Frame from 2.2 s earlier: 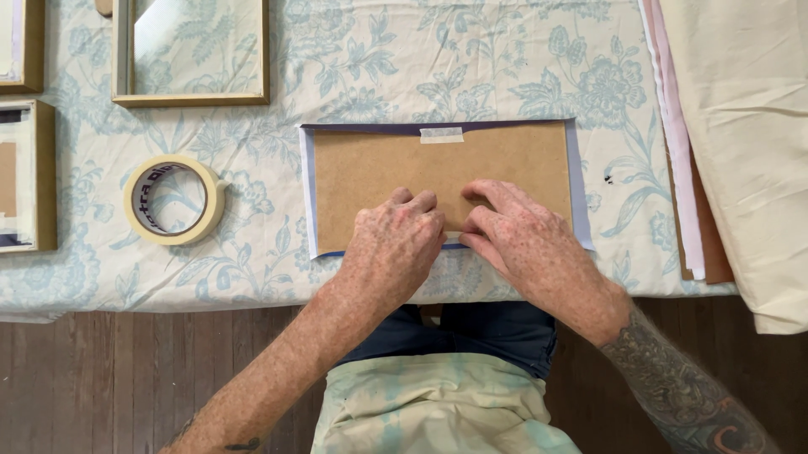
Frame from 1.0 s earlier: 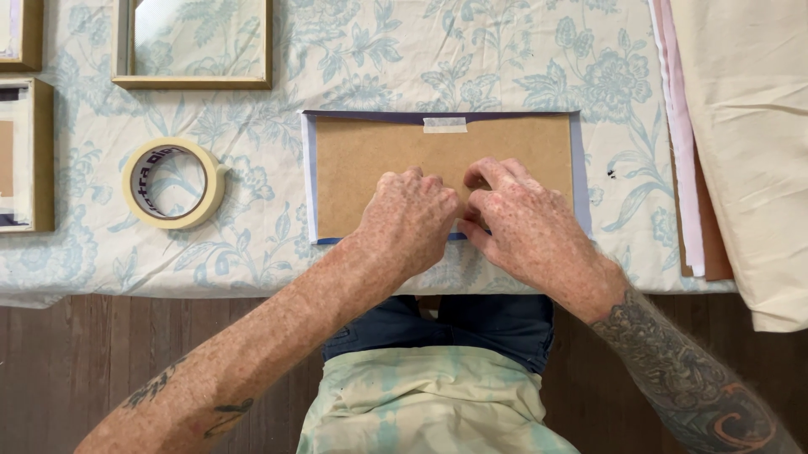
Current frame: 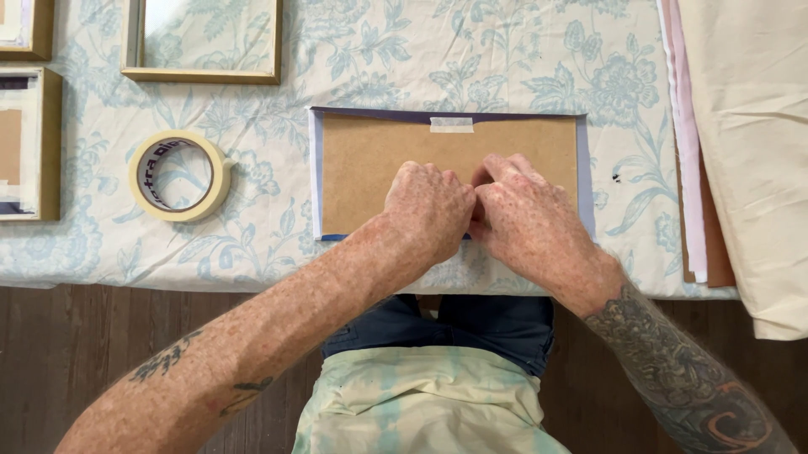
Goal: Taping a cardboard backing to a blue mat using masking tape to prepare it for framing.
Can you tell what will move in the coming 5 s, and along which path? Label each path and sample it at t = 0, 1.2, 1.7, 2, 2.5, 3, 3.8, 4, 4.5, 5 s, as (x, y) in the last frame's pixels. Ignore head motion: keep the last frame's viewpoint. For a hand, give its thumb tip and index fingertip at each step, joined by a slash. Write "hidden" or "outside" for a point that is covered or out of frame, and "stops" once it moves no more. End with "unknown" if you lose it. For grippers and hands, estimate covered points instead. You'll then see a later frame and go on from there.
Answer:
roll of masking tape: (178, 175) (178, 175) (178, 175) (178, 175) (178, 175) (178, 175) (178, 175) (178, 175) (182, 176) (190, 206)
left hand: (448, 219)/(448, 215) (452, 232)/(422, 201) (447, 217)/(424, 209) (449, 221)/(424, 207) (451, 223)/(422, 208) (452, 213)/(422, 201) (438, 217)/(419, 199) (305, 206)/(289, 169) (233, 207)/(219, 171) (240, 238)/(226, 197)
right hand: (471, 228)/(485, 229) (480, 225)/(497, 217) (477, 222)/(496, 210) (476, 220)/(497, 206) (468, 229)/(492, 208) (470, 221)/(495, 202) (482, 222)/(492, 200) (454, 214)/(453, 193) (338, 201)/(319, 184) (232, 211)/(227, 172)

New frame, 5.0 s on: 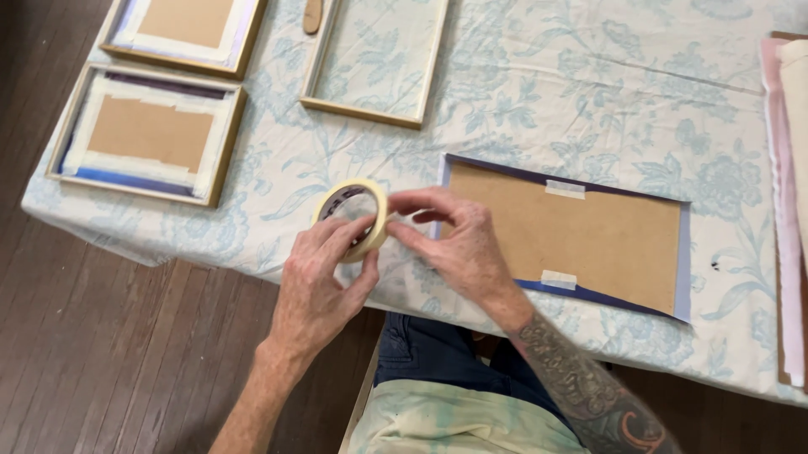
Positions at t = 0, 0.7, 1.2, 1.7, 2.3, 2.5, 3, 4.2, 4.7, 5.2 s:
roll of masking tape: (350, 219) (350, 234) (351, 224) (370, 241) (375, 241) (349, 218) (355, 189) (347, 190) stops
strip of masking tape: hidden hidden (400, 228) (425, 231) (524, 236) (556, 238) (634, 241) (621, 209) (612, 191) (605, 190)
left hand: (373, 254)/(376, 217) (368, 258)/(376, 224) (382, 245)/(396, 208) (408, 240)/(412, 235) (418, 233)/(427, 236) (399, 203)/(399, 197) (426, 210)/(416, 162) (599, 206)/(603, 208) (591, 194)/(595, 192) (577, 193)/(589, 188)
right hand: (381, 231)/(384, 197) (384, 232)/(388, 215) (414, 226)/(418, 209) (410, 236)/(416, 190) (432, 236)/(429, 224) (443, 267)/(452, 252) (645, 250)/(651, 228) (640, 218)/(630, 208) (631, 201)/(627, 192) (627, 200)/(619, 195)

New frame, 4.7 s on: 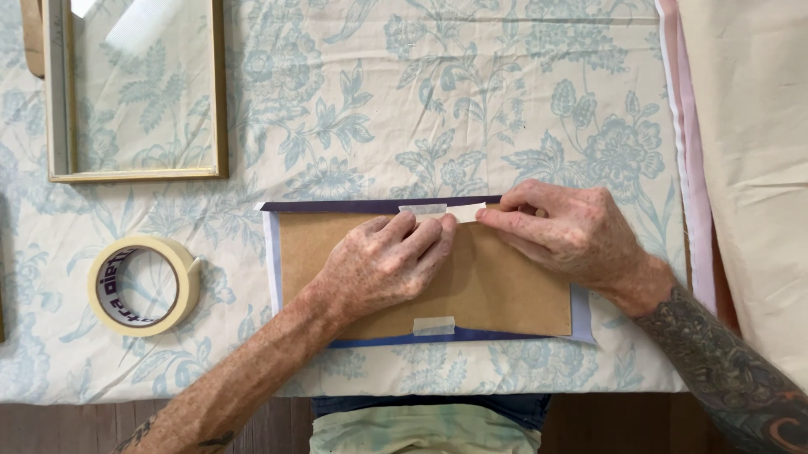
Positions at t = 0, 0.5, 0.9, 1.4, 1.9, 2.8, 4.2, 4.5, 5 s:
strip of masking tape: (466, 213) (462, 206) (462, 206) (463, 205) (463, 205) (448, 212) (456, 210) stops
left hand: (440, 223)/(445, 219) (432, 216)/(445, 208) (421, 219)/(441, 210) (419, 216)/(432, 216) (417, 221)/(431, 214) (440, 212)/(434, 208) (431, 214)/(439, 212) stops
right hand: (491, 221)/(482, 211) (489, 218)/(479, 212) (487, 217)/(476, 207) (485, 214)/(472, 203) (485, 206)/(472, 192) (462, 209)/(456, 199) (477, 206)/(476, 204) (480, 209)/(479, 208) (480, 214)/(476, 208)

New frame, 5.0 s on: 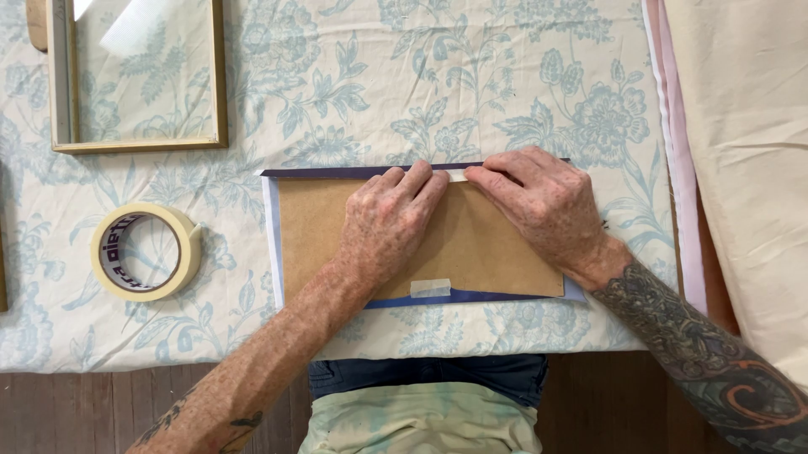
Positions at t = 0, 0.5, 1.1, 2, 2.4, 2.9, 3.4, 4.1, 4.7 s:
roll of masking tape: (145, 251) (145, 251) (145, 251) (145, 251) (145, 251) (145, 251) (145, 251) (150, 252) (201, 300)
left hand: (429, 184)/(440, 181) (430, 185)/(439, 182) (429, 186)/(436, 186) (469, 231)/(448, 172) (476, 249)/(451, 170) (462, 240)/(437, 185) (441, 234)/(430, 202) (203, 279)/(183, 240) (237, 334)/(214, 289)
right hand: (479, 177)/(475, 172) (480, 173)/(474, 173) (482, 179)/(476, 177) (492, 208)/(469, 176) (503, 210)/(474, 176) (502, 220)/(471, 181) (476, 204)/(437, 173) (546, 173)/(522, 156) (238, 302)/(229, 274)

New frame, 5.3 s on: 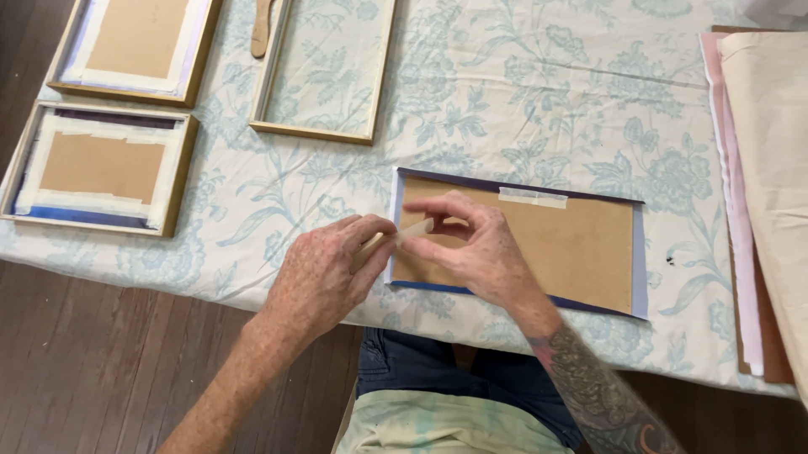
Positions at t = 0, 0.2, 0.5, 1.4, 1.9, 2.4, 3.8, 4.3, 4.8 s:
roll of masking tape: (361, 250) (361, 252) (339, 250) (292, 210) stops
strip of masking tape: (415, 230) (421, 233) (431, 236) (461, 245) (490, 224) (498, 182) (496, 178) (490, 179) (485, 180)
left hand: (392, 242)/(396, 235) (397, 239)/(399, 238) (381, 238)/(388, 233) (379, 224)/(384, 195) (472, 230)/(475, 236) (484, 178)/(481, 187) (477, 180)/(479, 183) (471, 183)/(471, 190) (469, 183)/(464, 191)
right hand: (403, 246)/(407, 207) (398, 246)/(400, 222) (387, 240)/(390, 228) (465, 252)/(470, 212) (501, 245)/(513, 204) (513, 190)/(512, 184) (510, 187)/(506, 183) (508, 190)/(503, 187) (504, 187)/(499, 186)

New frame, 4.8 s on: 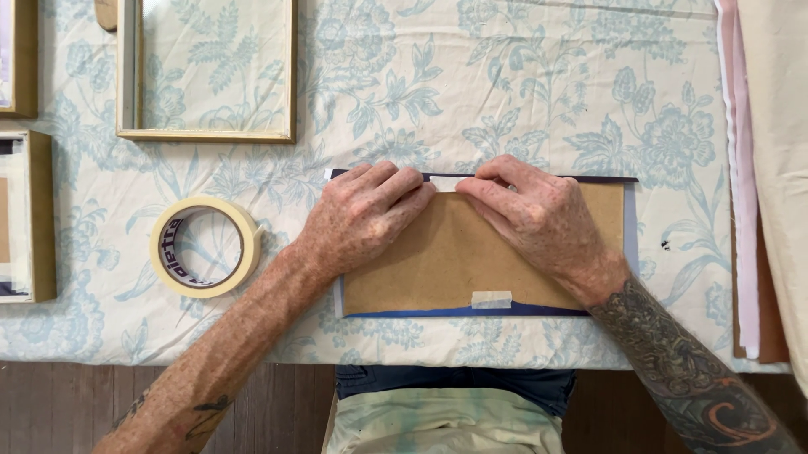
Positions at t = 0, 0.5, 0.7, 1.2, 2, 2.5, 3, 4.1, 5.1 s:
left hand: (426, 193)/(422, 197) (424, 190)/(416, 198) (422, 190)/(417, 198) (424, 188)/(417, 199) (424, 187)/(427, 190) (421, 192)/(422, 192) (417, 199)/(417, 196) (432, 192)/(438, 185) (434, 191)/(429, 196)

